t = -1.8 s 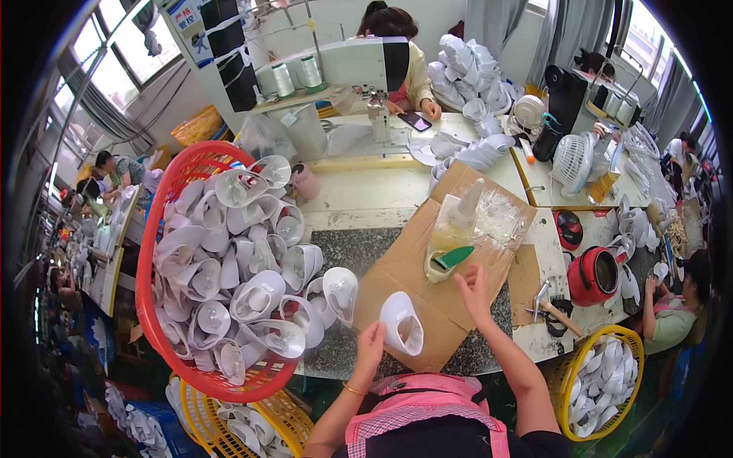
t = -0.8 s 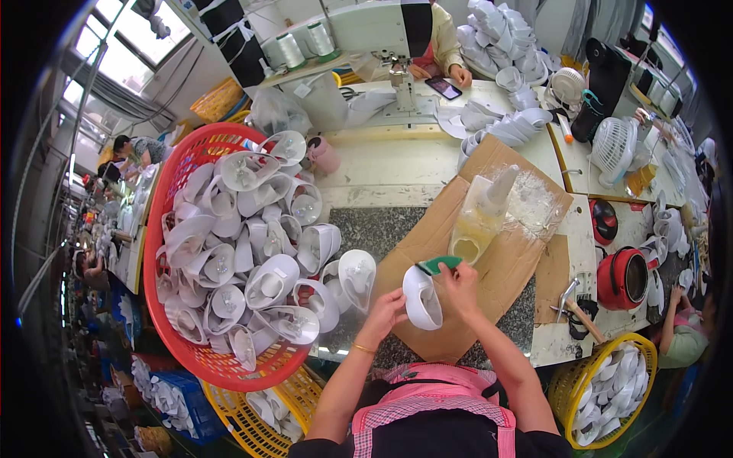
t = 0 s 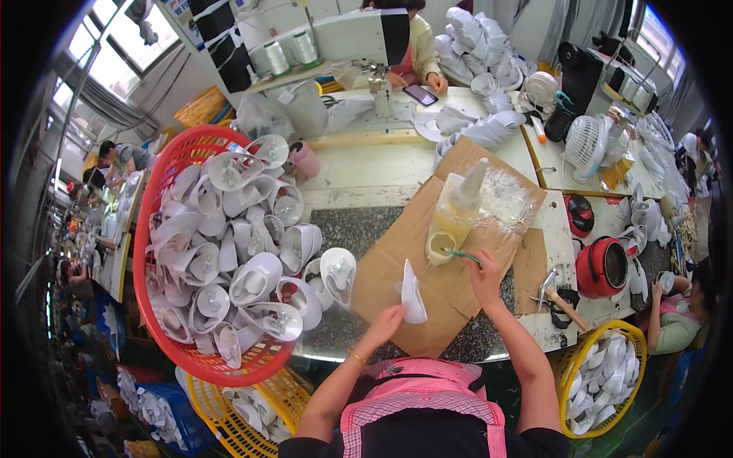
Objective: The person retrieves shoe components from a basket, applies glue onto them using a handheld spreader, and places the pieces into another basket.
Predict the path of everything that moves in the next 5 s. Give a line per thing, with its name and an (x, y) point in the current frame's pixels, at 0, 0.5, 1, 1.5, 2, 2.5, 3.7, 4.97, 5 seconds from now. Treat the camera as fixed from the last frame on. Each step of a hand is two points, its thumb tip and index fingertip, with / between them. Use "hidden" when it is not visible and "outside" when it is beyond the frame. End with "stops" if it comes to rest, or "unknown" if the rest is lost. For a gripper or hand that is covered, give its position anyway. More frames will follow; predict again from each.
green glue spreader: (464, 255) (446, 273) (441, 275) (435, 299) (426, 315) (423, 292) (476, 257) (473, 262) (473, 265)
white shoe upper: (412, 294) (391, 283) (391, 286) (397, 305) (394, 322) (395, 321) (386, 311) (397, 288) (395, 289)
left hand: (405, 307)/(409, 309) (387, 286)/(393, 278) (383, 289)/(392, 280) (378, 312)/(387, 302) (374, 330)/(384, 318) (375, 319)/(385, 309) (369, 308)/(366, 306) (381, 293)/(380, 286) (375, 296)/(376, 290)
right hand: (468, 263)/(466, 260) (452, 272)/(452, 271) (443, 283)/(441, 280) (437, 297)/(438, 302) (436, 307)/(438, 308) (427, 294)/(430, 293) (475, 256)/(472, 264) (476, 263)/(478, 263) (476, 267)/(477, 267)

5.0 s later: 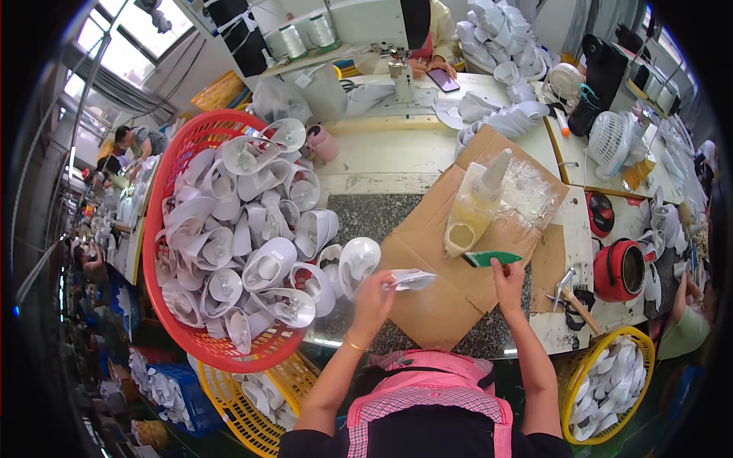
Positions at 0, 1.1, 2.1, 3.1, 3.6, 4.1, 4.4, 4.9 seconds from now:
green glue spreader: (491, 259) (442, 290) (452, 297) (477, 281) (485, 280) (474, 235) (485, 240) (441, 268)
white shoe upper: (410, 279) (413, 300) (422, 301) (255, 426) hidden hidden hidden hidden
white shoe upper: (359, 264) (359, 264) (359, 264) (359, 264) (359, 264) (359, 264) (360, 263) (404, 283)
left hand: (390, 286)/(391, 280) (385, 284)/(396, 282) (405, 326)/(411, 322) (273, 431)/(270, 431) (354, 354)/(343, 338) (368, 289)/(359, 285) (379, 280)/(366, 282) (396, 292)/(404, 289)
right hand: (494, 260)/(496, 260) (445, 295)/(446, 294) (452, 297)/(456, 295) (478, 279)/(484, 281) (488, 282)/(489, 283) (482, 242)/(484, 238) (488, 239)/(489, 240) (446, 269)/(447, 273)

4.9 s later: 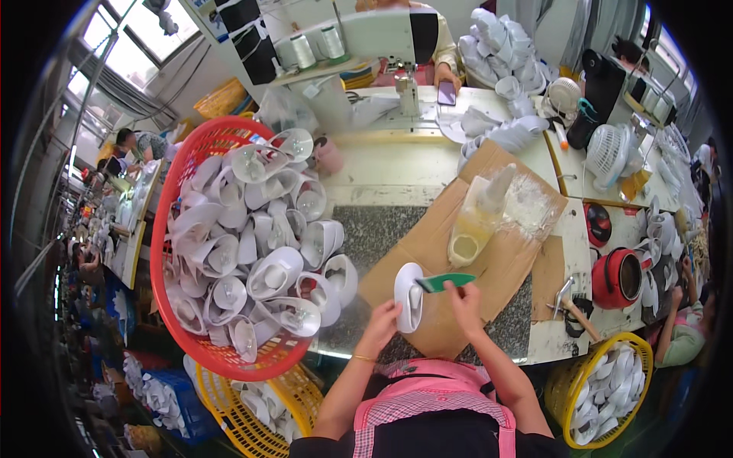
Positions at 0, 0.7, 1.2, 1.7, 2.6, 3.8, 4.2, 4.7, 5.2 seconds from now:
green glue spreader: (446, 282) (430, 327) (455, 298) (481, 260) (451, 278) (440, 301) (440, 290) (470, 253) (493, 266)
white shoe upper: (409, 297) (410, 299) (428, 294) (409, 283) (400, 284) (401, 315) (410, 318) (419, 314) (419, 313)
left hand: (401, 306)/(408, 303) (397, 305)/(406, 300) (414, 290)/(424, 289) (408, 289)/(413, 283) (399, 291)/(412, 285) (384, 331)/(394, 319) (389, 330)/(396, 324) (414, 315)/(412, 312) (403, 314)/(395, 311)
right hand: (450, 283)/(451, 287) (437, 321)/(431, 315) (461, 304)/(456, 297) (483, 261)/(484, 259) (455, 279)/(457, 276) (438, 310)/(439, 307) (443, 292)/(446, 291) (476, 255)/(481, 253) (496, 263)/(494, 270)

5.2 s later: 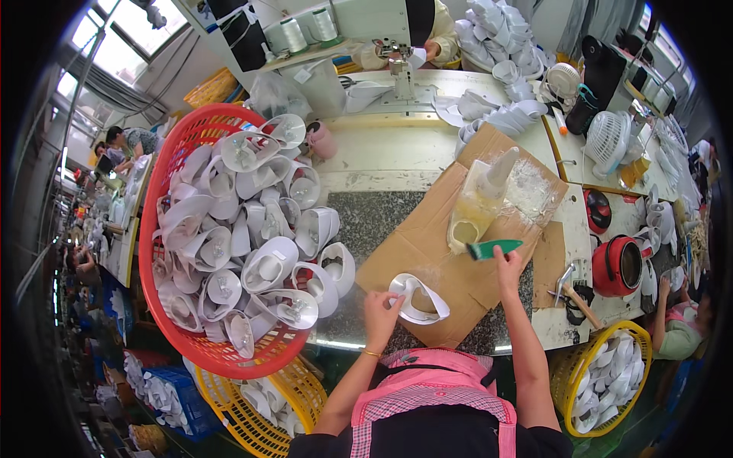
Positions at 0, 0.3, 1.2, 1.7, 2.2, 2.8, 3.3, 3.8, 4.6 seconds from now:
green glue spreader: (493, 248) (486, 247) (423, 260) (426, 267) (423, 295) (418, 291) (439, 300) (456, 284) (481, 294)
white shoe upper: (418, 299) (418, 301) (408, 277) (404, 281) (394, 302) (396, 303) (387, 298) (297, 407) hidden
left hand: (401, 300)/(393, 297) (398, 300)/(392, 298) (391, 264)/(384, 271) (391, 288)/(386, 295) (373, 321)/(373, 324) (391, 332)/(374, 326) (376, 318)/(362, 320) (295, 415)/(288, 418) (350, 345)/(319, 324)
right hand: (496, 245)/(494, 253) (492, 243)/(492, 251) (425, 265)/(424, 261) (436, 273)/(435, 268) (426, 297)/(427, 292) (423, 298)/(424, 295) (445, 298)/(451, 295) (458, 284)/(466, 282) (484, 293)/(488, 293)

